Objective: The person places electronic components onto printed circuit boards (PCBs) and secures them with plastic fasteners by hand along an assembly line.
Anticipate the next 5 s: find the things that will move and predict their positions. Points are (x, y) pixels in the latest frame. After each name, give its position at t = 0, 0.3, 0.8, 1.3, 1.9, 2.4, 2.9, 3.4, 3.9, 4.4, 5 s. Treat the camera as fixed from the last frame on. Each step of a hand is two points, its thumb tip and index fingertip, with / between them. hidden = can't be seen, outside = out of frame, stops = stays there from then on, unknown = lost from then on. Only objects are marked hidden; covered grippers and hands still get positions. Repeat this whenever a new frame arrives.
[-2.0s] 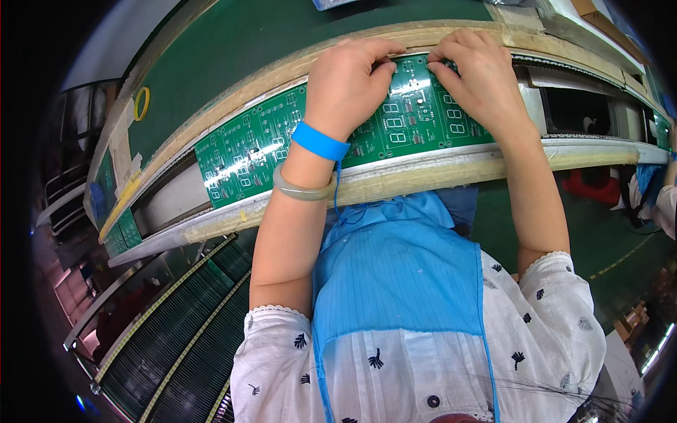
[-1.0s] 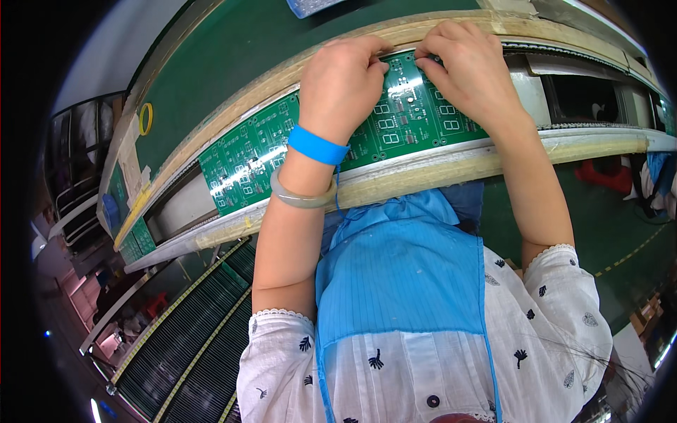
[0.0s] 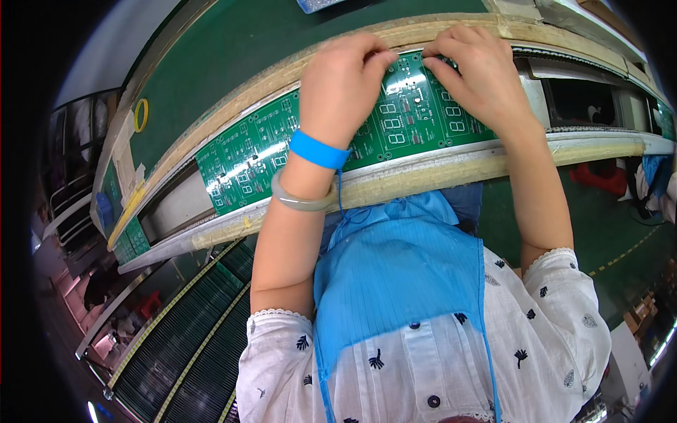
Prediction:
left hand: (387, 55)/(379, 44) outside outside outside (332, 44)/(334, 30) (336, 48)/(338, 36) (333, 51)/(333, 47) (335, 53)/(332, 49) (336, 53)/(333, 49) (351, 59)/(347, 54) (350, 60)/(346, 53)
right hand: (434, 59)/(432, 49) outside outside outside (390, 26)/(377, 14) (387, 33)/(375, 19) (393, 63)/(390, 54) (395, 65)/(395, 56) (391, 65)/(394, 57) (392, 68)/(393, 61) (391, 67)/(390, 62)

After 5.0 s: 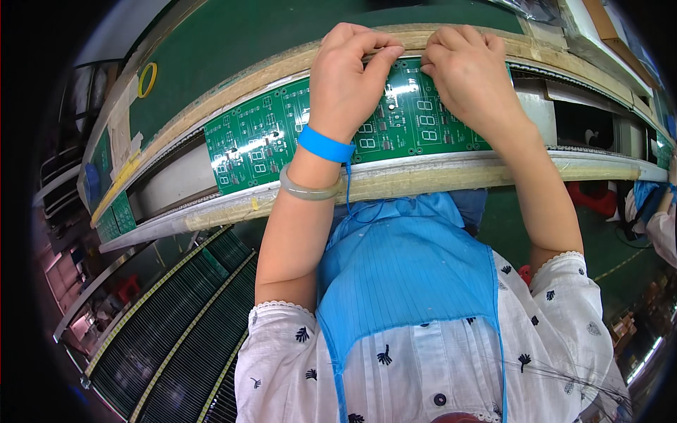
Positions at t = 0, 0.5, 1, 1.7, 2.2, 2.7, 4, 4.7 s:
left hand: (395, 51)/(392, 44) (395, 50)/(389, 44) (411, 64)/(407, 59) (412, 65)/(409, 59) (409, 50)/(404, 43) outside (351, 42)/(353, 28) (353, 47)/(353, 38)
right hand: (432, 66)/(432, 62) (429, 67)/(432, 61) (450, 44)/(453, 40) (454, 47)/(455, 42) (443, 2)/(446, 1) outside (416, 34)/(408, 21) (418, 44)/(410, 34)

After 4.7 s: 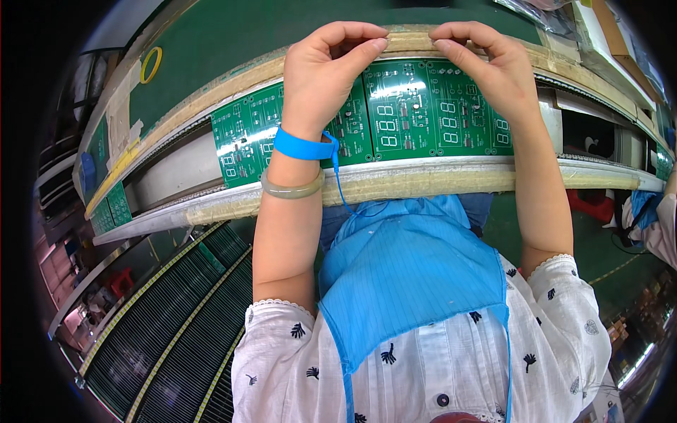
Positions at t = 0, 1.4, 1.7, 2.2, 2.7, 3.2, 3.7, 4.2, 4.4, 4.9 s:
left hand: (382, 42)/(382, 33) (379, 48)/(379, 38) (385, 61)/(388, 51) (389, 71)/(395, 60) (388, 72)/(394, 66) (386, 72)/(392, 64) outside outside outside outside
right hand: (444, 46)/(436, 35) (440, 67)/(440, 61) (439, 41)/(439, 29) (444, 40)/(448, 40) (448, 41)/(450, 40) (450, 10)/(456, 9) outside outside outside outside

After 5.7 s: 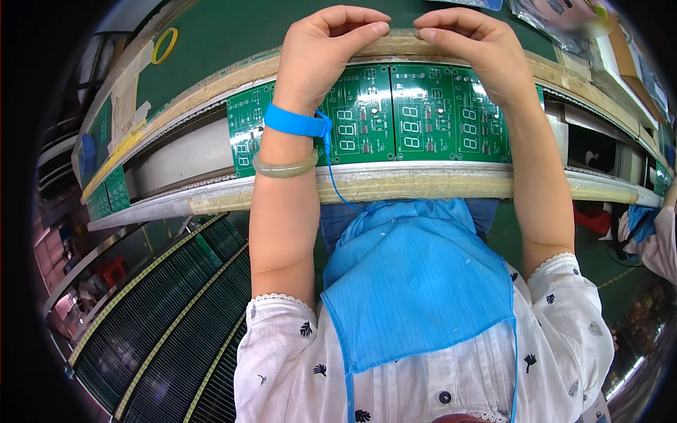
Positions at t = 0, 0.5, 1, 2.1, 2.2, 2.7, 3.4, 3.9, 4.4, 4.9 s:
green circuit board panel: (256, 127) (256, 127) (256, 127) (256, 127) (256, 127) (256, 127) (256, 127) (256, 127) (306, 108) (352, 98)
green circuit board panel: (476, 114) (476, 114) (476, 114) (476, 114) (476, 114) (476, 114) (476, 114) (476, 114) (476, 114) (517, 121)
left hand: (379, 29)/(380, 20) (390, 37)/(392, 29) (392, 44)/(391, 38) (393, 51)/(389, 45) (393, 53)/(389, 48) (397, 65)/(392, 60) (402, 72)/(397, 67) (405, 75)/(398, 71) (351, 145)/(340, 124) (407, 154)/(408, 117)
right hand: (428, 33)/(421, 26) (433, 46)/(425, 36) (432, 60)/(422, 48) (424, 73)/(409, 56) (425, 73)/(409, 53) (437, 62)/(432, 38) (437, 56)/(434, 39) (440, 53)/(438, 38) (466, 20)/(466, 10) outside

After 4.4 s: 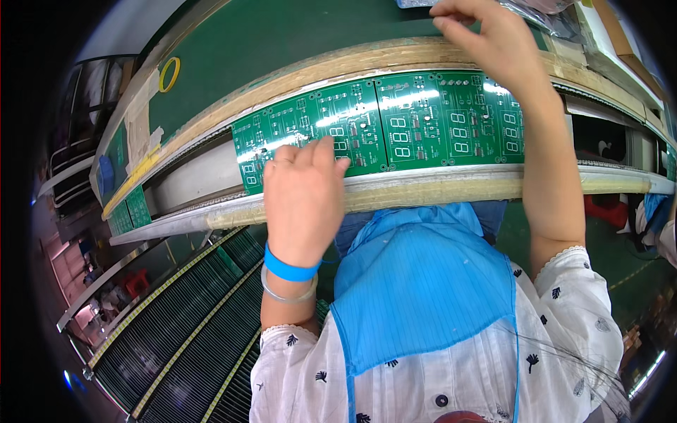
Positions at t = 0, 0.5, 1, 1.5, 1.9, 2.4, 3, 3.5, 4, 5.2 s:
green circuit board panel: (296, 132) (333, 120) (351, 132) stops
green circuit board panel: (468, 117) (508, 118) (510, 124) stops
left hand: (344, 161)/(332, 143) (396, 165)/(393, 130) outside outside outside (400, 29)/(402, 28) (396, 52)/(398, 45) (399, 54)/(402, 47) (398, 56)/(403, 47) (404, 67)/(401, 59)
right hand: (438, 22)/(438, 12) outside outside outside outside (451, 28)/(439, 18) (453, 43)/(442, 32) (450, 58)/(445, 48) (450, 76)/(443, 65) (443, 76)/(443, 62)

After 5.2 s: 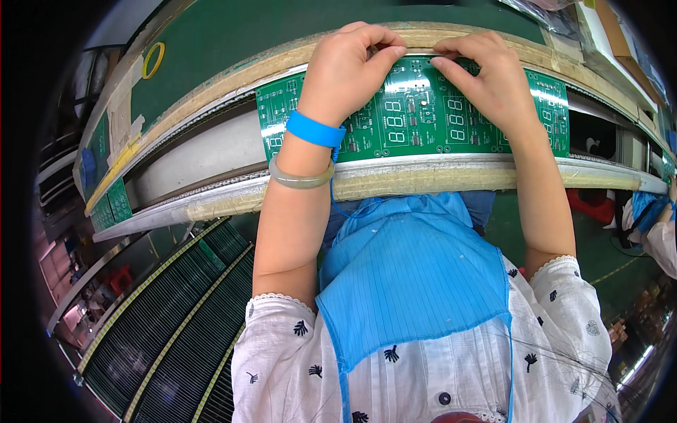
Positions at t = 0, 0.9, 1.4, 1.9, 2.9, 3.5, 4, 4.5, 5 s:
left hand: (400, 51)/(397, 43) (396, 64)/(395, 60) (400, 67)/(398, 61) outside outside (347, 40)/(348, 28) (354, 45)/(356, 35) (357, 48)/(359, 38) (362, 51)/(363, 41)
right hand: (439, 62)/(441, 48) (444, 55)/(445, 42) (447, 52)/(447, 39) outside outside (412, 36)/(405, 26) (407, 66)/(396, 53) stops

